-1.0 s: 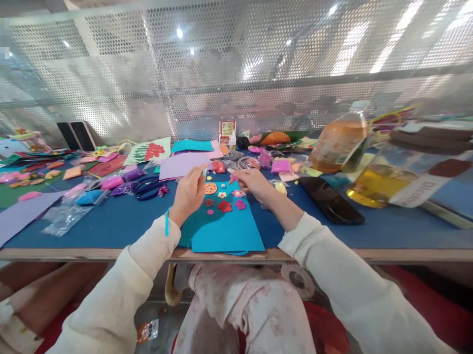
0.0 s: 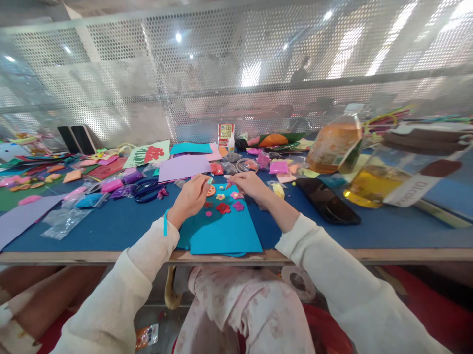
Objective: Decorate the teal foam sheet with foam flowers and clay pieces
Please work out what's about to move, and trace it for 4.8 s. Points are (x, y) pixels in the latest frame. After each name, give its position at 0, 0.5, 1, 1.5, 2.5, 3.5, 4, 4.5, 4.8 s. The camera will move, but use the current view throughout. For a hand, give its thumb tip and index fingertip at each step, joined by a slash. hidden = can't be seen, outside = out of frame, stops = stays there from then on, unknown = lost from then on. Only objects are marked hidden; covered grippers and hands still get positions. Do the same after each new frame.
small pink clay petal: (209, 178) (213, 181) (212, 186) (212, 187) (213, 187) (213, 187) (211, 181) (212, 182) (213, 187)

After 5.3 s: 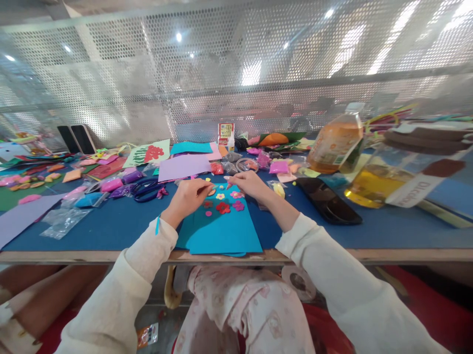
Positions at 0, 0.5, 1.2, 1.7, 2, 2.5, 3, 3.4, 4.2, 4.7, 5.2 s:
small pink clay petal: (211, 185) (213, 185) (212, 182) (211, 182) (211, 183) (211, 185) (211, 186) (203, 210) (205, 216) stops
left hand: (213, 188)/(215, 187) (214, 189)/(216, 188) (212, 188)/(215, 184) (211, 189)/(213, 183) (212, 188)/(212, 185) (212, 190)/(211, 186) (211, 189)/(212, 184) (198, 216)/(202, 210) (204, 224)/(210, 213) (195, 242)/(206, 235) (204, 217)/(205, 211)

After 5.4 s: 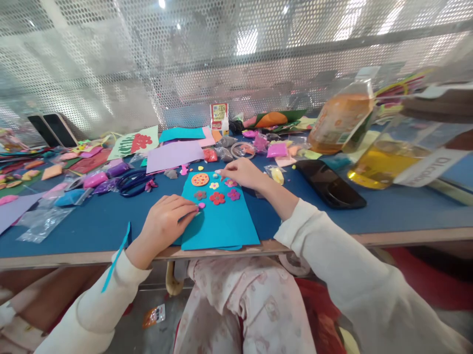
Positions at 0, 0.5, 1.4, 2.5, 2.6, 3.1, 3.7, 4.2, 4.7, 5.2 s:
pale pink clay lump: (219, 172) (218, 171) (213, 175) (208, 177) (208, 180) (215, 163) (215, 168) stops
small pink clay petal: hidden hidden hidden hidden hidden (195, 165) (201, 180) (202, 180) (203, 184) (199, 174)
left hand: (196, 213)/(197, 210) (198, 221)/(202, 210) (197, 202)/(200, 195) (206, 183)/(209, 181) (208, 185)/(210, 186) (194, 173)/(201, 163) (205, 184)/(206, 181) (203, 183)/(204, 180) (206, 187)/(205, 187) (201, 183)/(209, 176)
right hand: (218, 171)/(223, 180) (218, 172)/(227, 181) (212, 175)/(213, 185) (208, 180)/(215, 189) (207, 184)/(218, 192) (213, 164)/(215, 176) (212, 168)/(217, 178) stops

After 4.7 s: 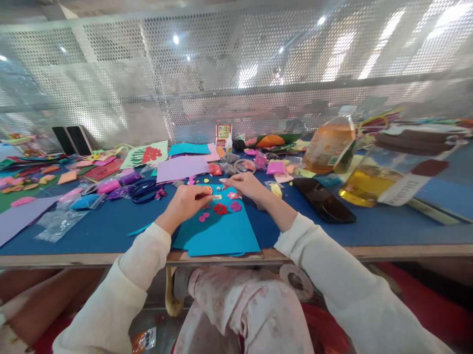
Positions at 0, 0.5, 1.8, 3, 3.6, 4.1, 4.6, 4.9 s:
small pink clay petal: (211, 194) (208, 185) (205, 186) (206, 184) (206, 185) (208, 188) (207, 186) (208, 190)
left hand: (214, 197)/(212, 197) (209, 193)/(217, 187) (208, 188)/(206, 189) (206, 188)/(210, 181) (206, 190)/(210, 186) (208, 193)/(210, 190) stops

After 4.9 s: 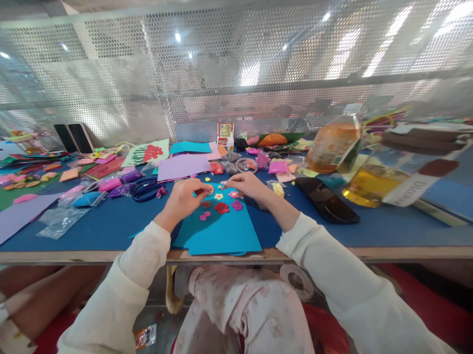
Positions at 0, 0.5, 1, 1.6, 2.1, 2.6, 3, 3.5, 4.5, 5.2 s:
small pink clay petal: (210, 189) (211, 187) (208, 192) (214, 201) (213, 215) stops
left hand: (211, 191)/(212, 190) (211, 190)/(212, 190) (211, 196)/(208, 194) (216, 204)/(216, 202) (214, 216)/(216, 216) (211, 227)/(216, 220) (216, 234)/(216, 221) (218, 200)/(222, 188) (207, 184)/(206, 181) (209, 189)/(207, 188)
right hand: (223, 183)/(224, 190) (222, 184)/(223, 188) (222, 189)/(224, 189) (222, 187)/(224, 188) (222, 186)/(225, 188) (223, 185)/(225, 188) (222, 187)/(224, 189) (217, 191)/(226, 200) (220, 182)/(226, 184) (221, 181)/(230, 192)

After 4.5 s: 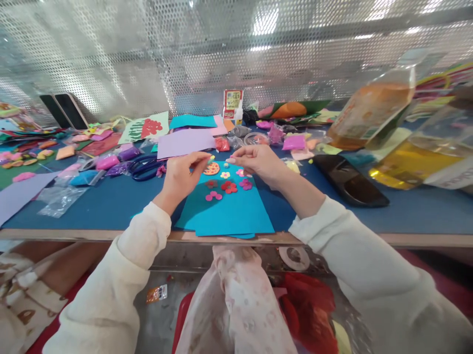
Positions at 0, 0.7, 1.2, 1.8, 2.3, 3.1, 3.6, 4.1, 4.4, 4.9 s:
small pink clay petal: (210, 156) (208, 166) (205, 154) (204, 157) (206, 159) (206, 161) (207, 166) (208, 166) (218, 184) (218, 198)
left hand: (210, 162)/(210, 159) (213, 167)/(210, 166) (205, 159)/(207, 156) (204, 161)/(209, 155) (205, 165)/(210, 161) (204, 166)/(211, 161) (208, 168)/(211, 167) (210, 168)/(215, 167) (218, 188)/(221, 183) (216, 208)/(222, 202)
right hand: (226, 159)/(233, 162) (228, 158)/(237, 171) (231, 150)/(231, 164) (226, 166)/(227, 171) (228, 157)/(238, 170) (227, 161)/(229, 173) (227, 157)/(239, 173) (229, 152)/(243, 167) (231, 153)/(242, 161) (226, 160)/(234, 170)

